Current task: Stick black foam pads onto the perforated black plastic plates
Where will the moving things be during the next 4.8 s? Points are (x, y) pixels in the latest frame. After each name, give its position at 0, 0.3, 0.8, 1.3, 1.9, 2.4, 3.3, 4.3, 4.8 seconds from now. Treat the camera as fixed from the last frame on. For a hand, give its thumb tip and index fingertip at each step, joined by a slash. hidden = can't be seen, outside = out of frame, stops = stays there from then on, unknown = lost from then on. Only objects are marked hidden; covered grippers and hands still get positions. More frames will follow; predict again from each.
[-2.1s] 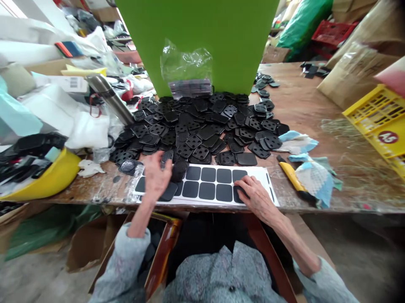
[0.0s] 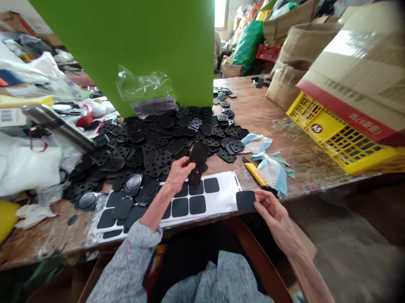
black foam pad: (246, 200) (232, 208) (208, 211) (207, 204) (193, 219) (190, 219) (188, 218) (187, 218) (185, 220)
hinged perforated black plastic plate: (197, 163) (183, 191) (183, 200) (179, 201) (183, 201) (185, 201) (185, 201) (184, 202) (181, 204)
left hand: (196, 164)/(198, 165) (181, 185)/(188, 184) (171, 191)/(188, 192) (167, 192)/(185, 192) (173, 191)/(190, 193) (174, 192)/(190, 190) (174, 192)/(189, 190) (173, 193)/(188, 192) (171, 194)/(189, 194)
right hand: (256, 203)/(255, 196) (241, 208)/(242, 207) (220, 210)/(221, 216) (217, 205)/(219, 210) (204, 214)/(203, 218) (201, 214)/(200, 219) (200, 215)/(202, 220) (198, 216)/(197, 220) (194, 218)/(196, 214)

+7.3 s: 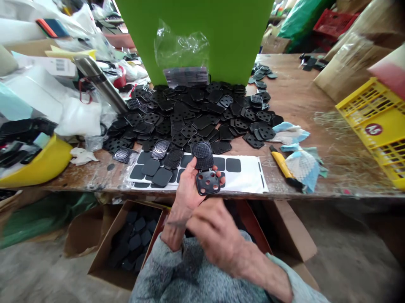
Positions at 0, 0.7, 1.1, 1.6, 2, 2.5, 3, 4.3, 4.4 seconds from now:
black foam pad: (178, 223) (223, 199) (220, 193) (213, 192) (212, 192) stops
hinged perforated black plastic plate: (205, 168) (207, 172) (210, 174) stops
left hand: (197, 158)/(212, 163) (198, 161)/(215, 166) (201, 164)/(216, 167) stops
right hand: (206, 209)/(201, 208) (237, 196)/(237, 196) (234, 190)/(232, 196) (225, 190)/(225, 196) (224, 190)/(224, 195) (224, 189)/(224, 195) stops

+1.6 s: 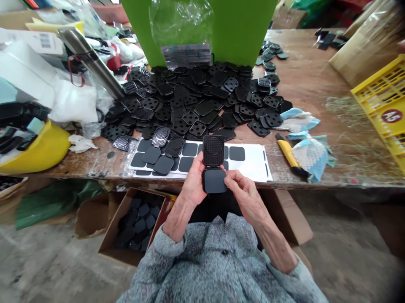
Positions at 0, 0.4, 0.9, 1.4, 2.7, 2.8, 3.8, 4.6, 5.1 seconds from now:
black foam pad: (215, 181) (214, 181) (214, 181) (214, 180) (212, 180) (212, 179) (181, 217) (216, 183) (215, 183)
left hand: (203, 154)/(218, 153) (204, 154)/(220, 155) (204, 155)/(217, 154) (204, 154)/(219, 157) (202, 155)/(217, 156) (202, 155)/(217, 157) (197, 152)/(217, 160) (204, 155)/(221, 163) (203, 156)/(220, 163)
right hand: (228, 178)/(227, 184) (227, 178)/(227, 183) (226, 178)/(226, 184) (226, 178)/(226, 184) (224, 177)/(224, 183) (224, 177)/(224, 183) (202, 213)/(199, 216) (228, 180)/(227, 187) (227, 179)/(226, 184)

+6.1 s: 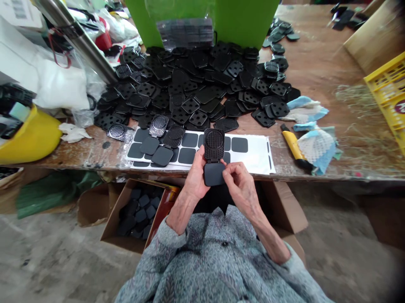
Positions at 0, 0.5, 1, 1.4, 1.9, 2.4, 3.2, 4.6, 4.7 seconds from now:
black foam pad: (214, 174) (211, 172) (172, 156) (170, 154) (165, 149) hidden hidden hidden hidden
hinged perforated black plastic plate: (214, 157) (209, 157) (171, 145) (170, 142) (166, 137) (140, 195) hidden hidden hidden
black plastic plate with foam pad: (154, 136) (154, 136) (153, 135) (142, 132) (150, 134) hidden hidden hidden hidden
black plastic plate with foam pad: (168, 146) (168, 146) (161, 153) (158, 140) (159, 147) hidden hidden hidden hidden
left hand: (204, 146)/(220, 153) (194, 143)/(209, 145) (162, 135)/(149, 127) (151, 133)/(144, 125) (161, 135)/(157, 133) (141, 196)/(144, 189) (121, 215)/(123, 218) (225, 152)/(226, 140) (225, 151)/(226, 140)
right hand: (226, 171)/(225, 176) (218, 167)/(216, 174) (179, 148)/(183, 156) (176, 151)/(180, 155) (172, 147)/(175, 151) (151, 202)/(152, 202) (135, 235)/(135, 234) (236, 138)/(233, 138) (236, 138)/(232, 138)

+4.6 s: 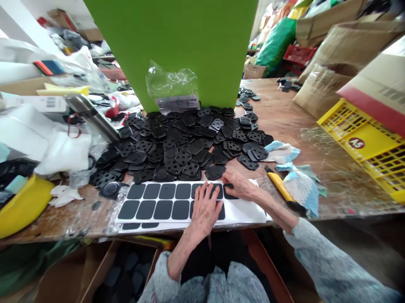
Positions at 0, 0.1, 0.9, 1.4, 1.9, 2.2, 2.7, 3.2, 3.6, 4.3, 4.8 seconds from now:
black foam pad: (230, 192) (228, 191) (257, 180) (261, 204) (258, 210) (249, 217) (233, 222) (213, 224) (211, 223) stops
hinged perforated black plastic plate: hidden hidden hidden (181, 150) (187, 163) (192, 189) (204, 201) (207, 204) stops
left hand: (220, 201)/(219, 188) (220, 201)/(219, 188) (219, 200)/(220, 188) (193, 156)/(191, 148) (183, 163)/(190, 163) (185, 183)/(199, 183) (193, 191)/(211, 195) (195, 193)/(214, 198) stops
right hand: (228, 186)/(225, 185) (228, 186)/(224, 186) (269, 187)/(267, 187) (275, 206)/(271, 206) (270, 211)/(268, 210) (261, 218)/(261, 217) (247, 224)/(248, 230) (226, 223)/(227, 230) (224, 222)/(223, 227) (223, 222)/(222, 227) (221, 223)/(221, 229)

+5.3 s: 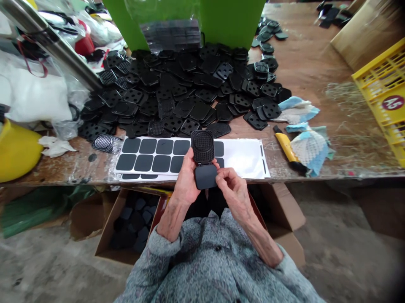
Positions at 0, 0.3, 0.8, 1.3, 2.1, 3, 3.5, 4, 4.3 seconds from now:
black foam pad: (206, 177) (205, 177) (203, 177) (206, 176) (210, 175) (206, 178) (206, 176) (245, 154) (251, 150)
hinged perforated black plastic plate: (204, 160) (203, 159) (201, 161) (202, 159) (207, 158) (202, 161) (200, 160) (241, 142) (247, 140)
left hand: (192, 149)/(211, 151) (191, 149)/(211, 152) (188, 150)/(209, 153) (188, 148)/(208, 151) (206, 173)/(207, 159) (196, 160)/(203, 159) (197, 156)/(201, 157) (201, 156)/(204, 149) (202, 161)/(205, 152)
right hand: (219, 176)/(219, 180) (217, 177)/(218, 180) (217, 180)/(215, 182) (227, 173)/(216, 173) (223, 175)/(217, 173) (221, 180)/(213, 173) (223, 176)/(212, 171) (253, 155)/(250, 153) (226, 162)/(217, 156)

